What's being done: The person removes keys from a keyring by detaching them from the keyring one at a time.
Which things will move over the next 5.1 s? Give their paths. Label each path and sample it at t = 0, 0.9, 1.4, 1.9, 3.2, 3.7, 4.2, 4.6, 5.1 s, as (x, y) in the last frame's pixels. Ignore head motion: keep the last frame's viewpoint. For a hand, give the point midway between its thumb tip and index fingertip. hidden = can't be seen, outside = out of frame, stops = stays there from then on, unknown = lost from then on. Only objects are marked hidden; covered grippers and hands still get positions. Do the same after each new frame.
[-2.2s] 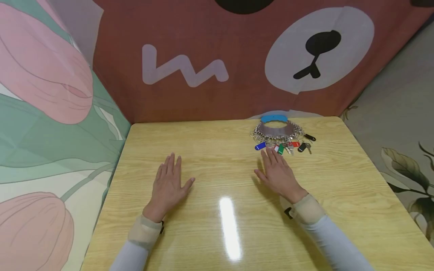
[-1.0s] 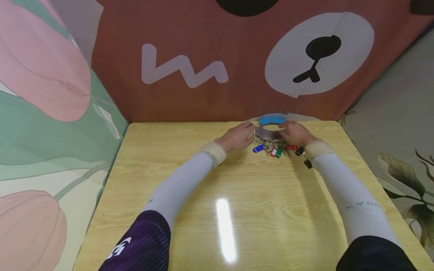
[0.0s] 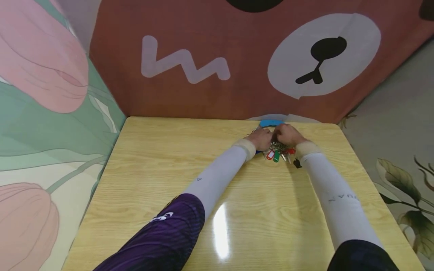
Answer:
metal key organizer ring with blue handle and tagged keys: (273, 139) (265, 143) (252, 141) (228, 149) (214, 163) (214, 161) (213, 160) (216, 157) (216, 157)
key with blue tag: (258, 152) (246, 158) hidden hidden (194, 183) (193, 178) stops
left hand: (274, 139) (265, 139) (250, 139) (224, 146) (213, 158) (214, 155) (213, 155) (206, 151) (198, 159)
right hand: (278, 134) (269, 139) (255, 138) (234, 148) (221, 160) (219, 156) (218, 153) (207, 166) (197, 177)

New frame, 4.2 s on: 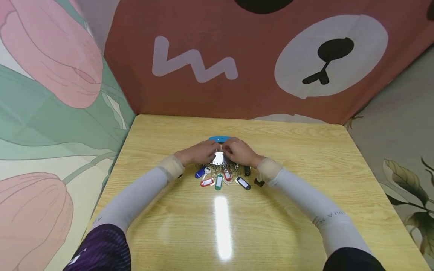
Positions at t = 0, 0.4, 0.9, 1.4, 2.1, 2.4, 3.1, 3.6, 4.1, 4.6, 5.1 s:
key with blue tag: (200, 173) (200, 173) (199, 172) (200, 171) hidden hidden (214, 161) (217, 158) (220, 158) stops
left hand: (219, 153) (213, 148) (206, 156) (204, 159) (206, 161) (206, 161) (208, 158) (212, 158) stops
right hand: (225, 151) (214, 163) (204, 174) (204, 171) (212, 172) (213, 171) (215, 162) (219, 158) stops

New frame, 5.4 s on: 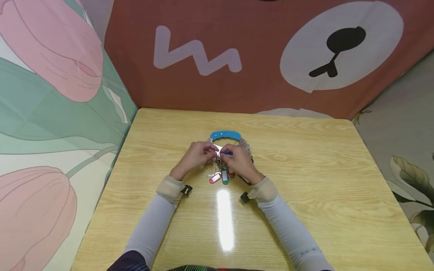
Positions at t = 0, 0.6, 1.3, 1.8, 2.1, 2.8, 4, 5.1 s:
key with blue tag: (225, 153) (226, 154) (226, 154) (227, 151) (228, 152) (230, 152) (226, 154) (224, 162)

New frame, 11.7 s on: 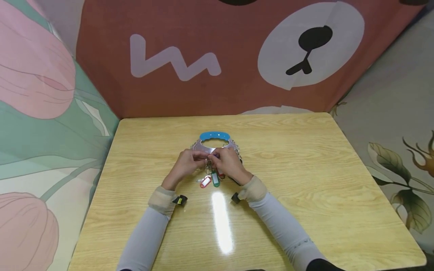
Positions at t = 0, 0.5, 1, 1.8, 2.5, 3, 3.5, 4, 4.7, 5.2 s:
key with blue tag: hidden hidden hidden hidden hidden hidden hidden hidden (300, 152) (339, 157)
right hand: (211, 158) (209, 158) (211, 156) (210, 156) (212, 156) (210, 156) (212, 156) (221, 155) (298, 145) (338, 149)

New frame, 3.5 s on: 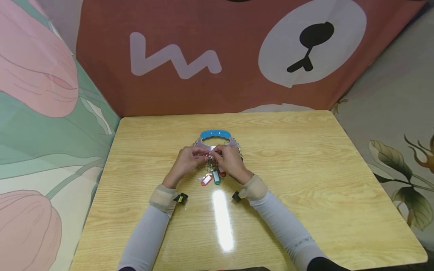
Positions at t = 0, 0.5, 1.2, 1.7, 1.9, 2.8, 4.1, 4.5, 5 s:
key with blue tag: hidden hidden (301, 150) (340, 155) (340, 159) (336, 161) stops
left hand: (210, 157) (211, 157) (209, 156) (207, 155) (207, 155) (204, 152) (208, 171) (210, 168) (211, 163)
right hand: (212, 154) (221, 153) (298, 143) (339, 147) (341, 151) (293, 144) (214, 174) (214, 169) (216, 161)

